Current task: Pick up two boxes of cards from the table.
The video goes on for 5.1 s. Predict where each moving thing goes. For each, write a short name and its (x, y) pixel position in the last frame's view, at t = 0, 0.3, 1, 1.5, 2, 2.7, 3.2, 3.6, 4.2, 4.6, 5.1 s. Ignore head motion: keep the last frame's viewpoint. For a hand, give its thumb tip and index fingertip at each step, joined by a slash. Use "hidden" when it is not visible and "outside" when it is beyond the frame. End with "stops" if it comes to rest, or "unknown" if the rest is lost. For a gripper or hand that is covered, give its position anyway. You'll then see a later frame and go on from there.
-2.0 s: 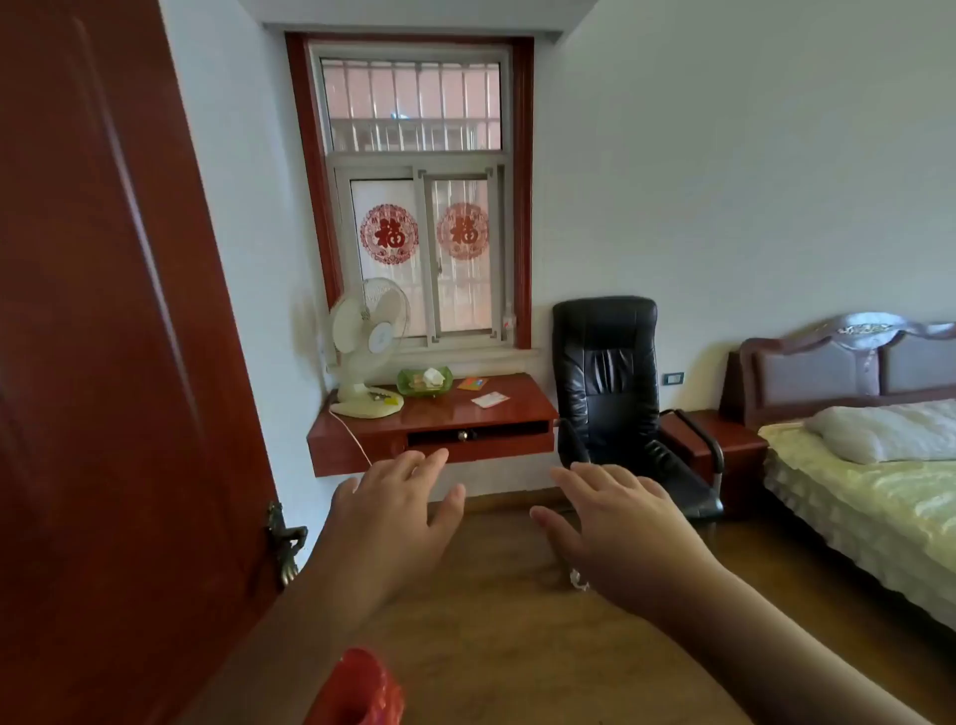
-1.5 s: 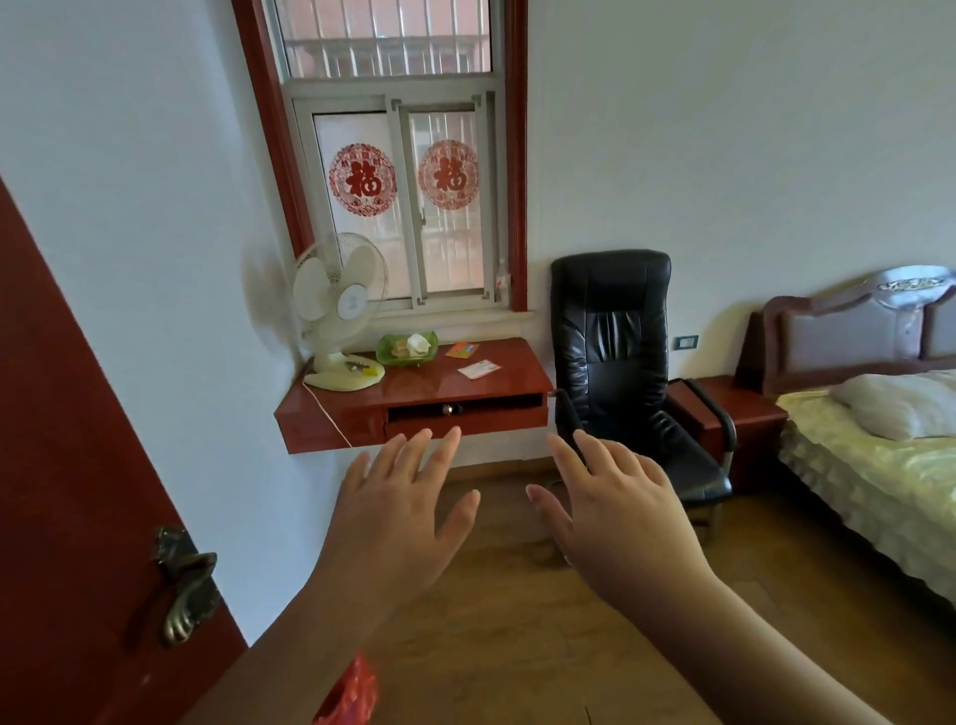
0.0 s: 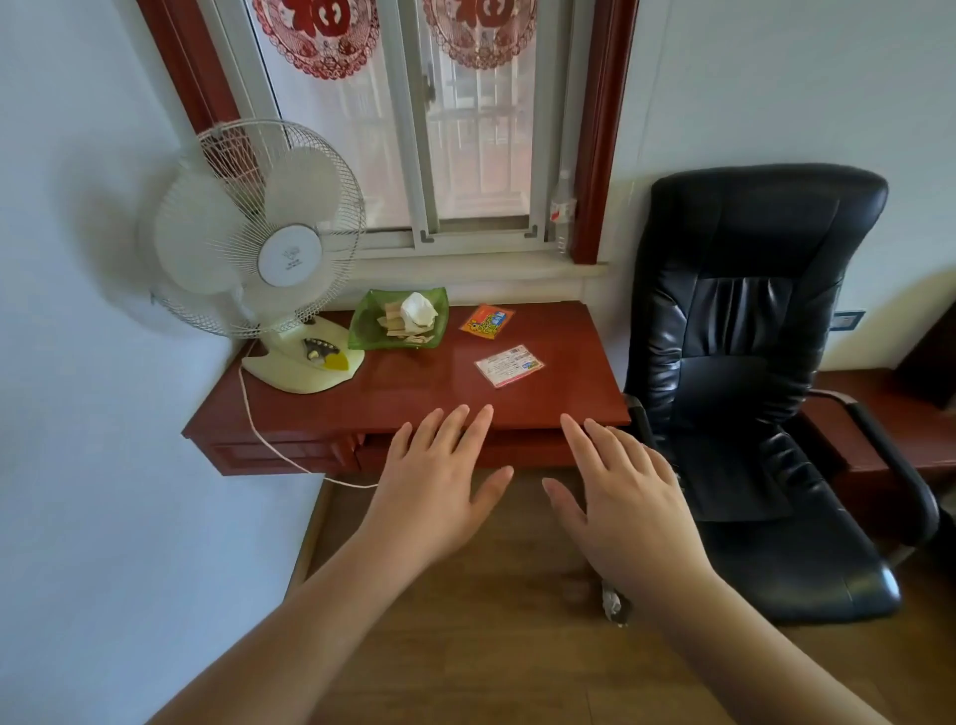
orange card pack with white printed back: (487, 321) (487, 321) (487, 321) (487, 321) (486, 319) (491, 331) (498, 308) (529, 302) (547, 317) (541, 324) (541, 345)
white printed card pack with red stripe: (509, 365) (509, 365) (509, 365) (509, 365) (509, 365) (509, 365) (509, 365) (513, 364) (508, 363) (487, 335) (466, 337)
left hand: (507, 465)/(484, 405) (510, 389)/(492, 350) (486, 340)/(483, 316) (491, 318)/(485, 301) (483, 337)/(477, 324) (480, 332)/(474, 323) (487, 342)/(482, 336) (506, 369)/(491, 352) (498, 367)/(489, 363) (483, 345)/(482, 336) (465, 347)/(465, 332)
right hand: (545, 481)/(571, 417) (544, 397)/(567, 356) (503, 328)/(516, 307) (510, 305)/(513, 289) (486, 326)/(487, 317) (504, 345)/(500, 337) (513, 305)/(511, 306) (535, 301)/(535, 291) (553, 303)/(551, 307) (544, 311)/(542, 313) (549, 328)/(541, 338)

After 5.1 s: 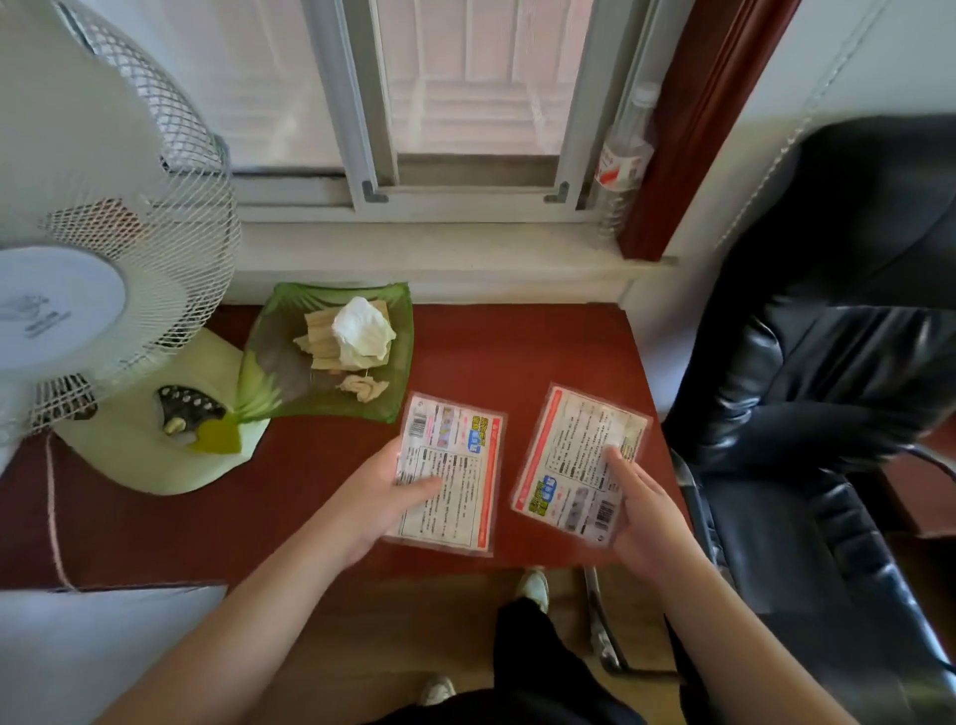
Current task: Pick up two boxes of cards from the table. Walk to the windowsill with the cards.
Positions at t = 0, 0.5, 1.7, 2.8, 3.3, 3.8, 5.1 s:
orange card pack with white printed back: (581, 463) (720, 682) hidden hidden hidden hidden hidden
white printed card pack with red stripe: (447, 474) (547, 590) outside hidden hidden hidden hidden
left hand: (442, 483)/(444, 441) (546, 587)/(552, 538) outside unknown
right hand: (605, 453)/(582, 453) (735, 665)/(715, 648) unknown

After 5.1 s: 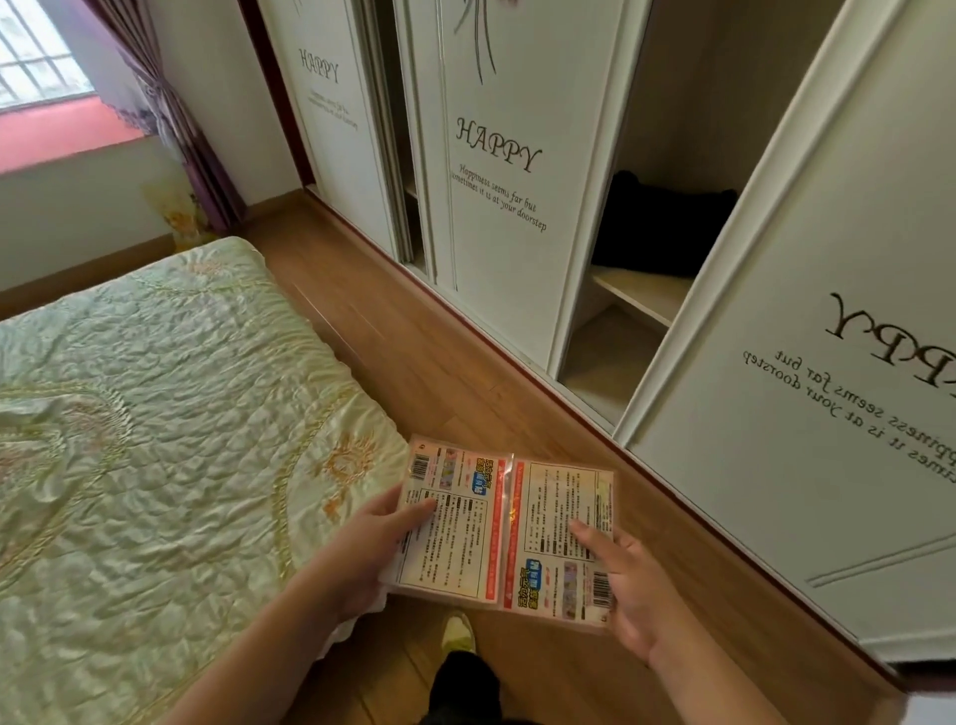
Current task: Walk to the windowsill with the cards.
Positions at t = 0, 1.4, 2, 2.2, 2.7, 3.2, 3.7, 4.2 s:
orange card pack with white printed back: (562, 541) (519, 238) (410, 184) (389, 175) (343, 133) (275, 108) (258, 97) (247, 72)
white printed card pack with red stripe: (451, 522) (459, 235) (360, 193) (342, 182) (299, 137) (240, 125) (218, 104) (211, 80)
left hand: (433, 505)/(444, 488) (446, 224)/(447, 228) (347, 184)/(350, 190) (329, 174)/(333, 181) (287, 133)/(290, 134) (227, 123)/(231, 121) (206, 100)/(211, 101) (200, 76)/(203, 77)
right hand: (567, 533)/(560, 525) (522, 226)/(516, 236) (411, 171)/(407, 186) (389, 162)/(388, 179) (343, 122)/(342, 135) (273, 97)/(275, 111) (255, 84)/(258, 100) (244, 61)/(245, 76)

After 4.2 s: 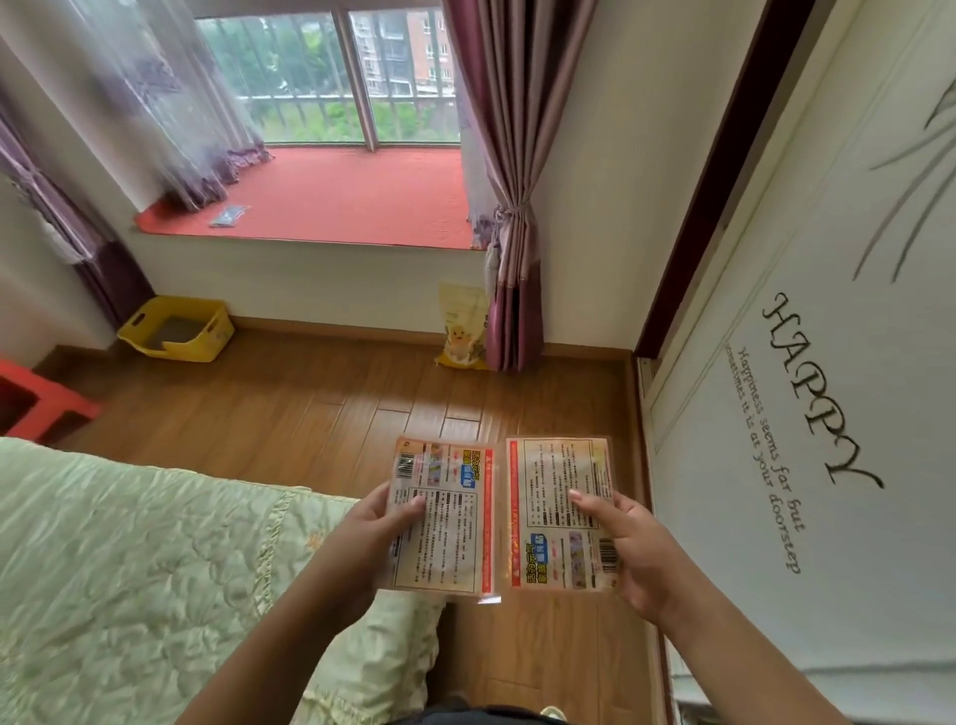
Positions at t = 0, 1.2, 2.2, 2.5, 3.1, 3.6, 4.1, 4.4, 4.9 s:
orange card pack with white printed back: (562, 513) (455, 290) (388, 214) (326, 197) (277, 177) (248, 155) (194, 152) (170, 152) (181, 142)
white printed card pack with red stripe: (442, 517) (386, 287) (339, 221) (274, 202) (232, 184) (203, 158) (147, 156) (120, 150) (138, 141)
left hand: (420, 503)/(433, 492) (375, 275)/(380, 284) (328, 215)/(331, 217) (263, 199)/(267, 198) (220, 179)/(223, 182) (191, 152)/(195, 154) (138, 150)/(141, 150) (109, 143)/(114, 144) (130, 135)/(136, 136)
right hand: (571, 500)/(559, 490) (454, 276)/(451, 287) (385, 203)/(382, 213) (324, 188)/(321, 196) (273, 170)/(273, 176) (244, 147)/(243, 155) (192, 144)/(190, 151) (169, 144)/(167, 150) (182, 137)/(178, 140)

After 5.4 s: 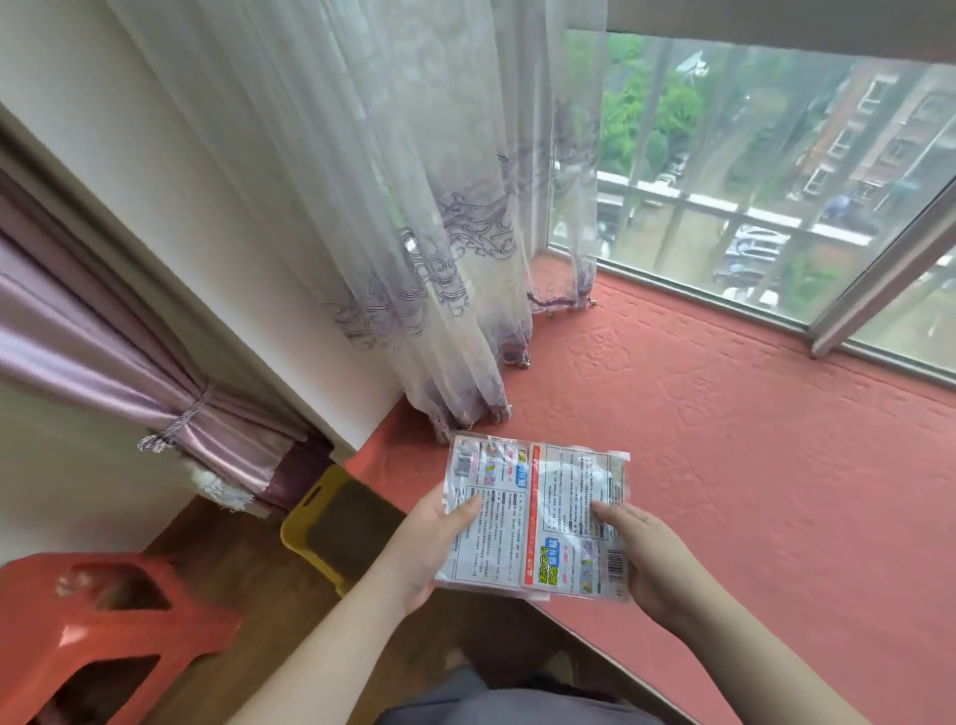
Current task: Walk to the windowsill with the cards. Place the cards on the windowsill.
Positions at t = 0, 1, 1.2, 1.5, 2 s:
orange card pack with white printed back: (577, 522) (514, 467) (512, 478) (504, 511) (515, 495)
left hand: (481, 494)/(492, 484) (508, 442)/(519, 445) (506, 459)/(517, 456) (503, 489)/(509, 493) (491, 470)/(495, 479)
right hand: (590, 503)/(567, 504) (518, 463)/(526, 447) (517, 480)/(533, 466) (522, 520)/(519, 515) (538, 503)/(544, 500)

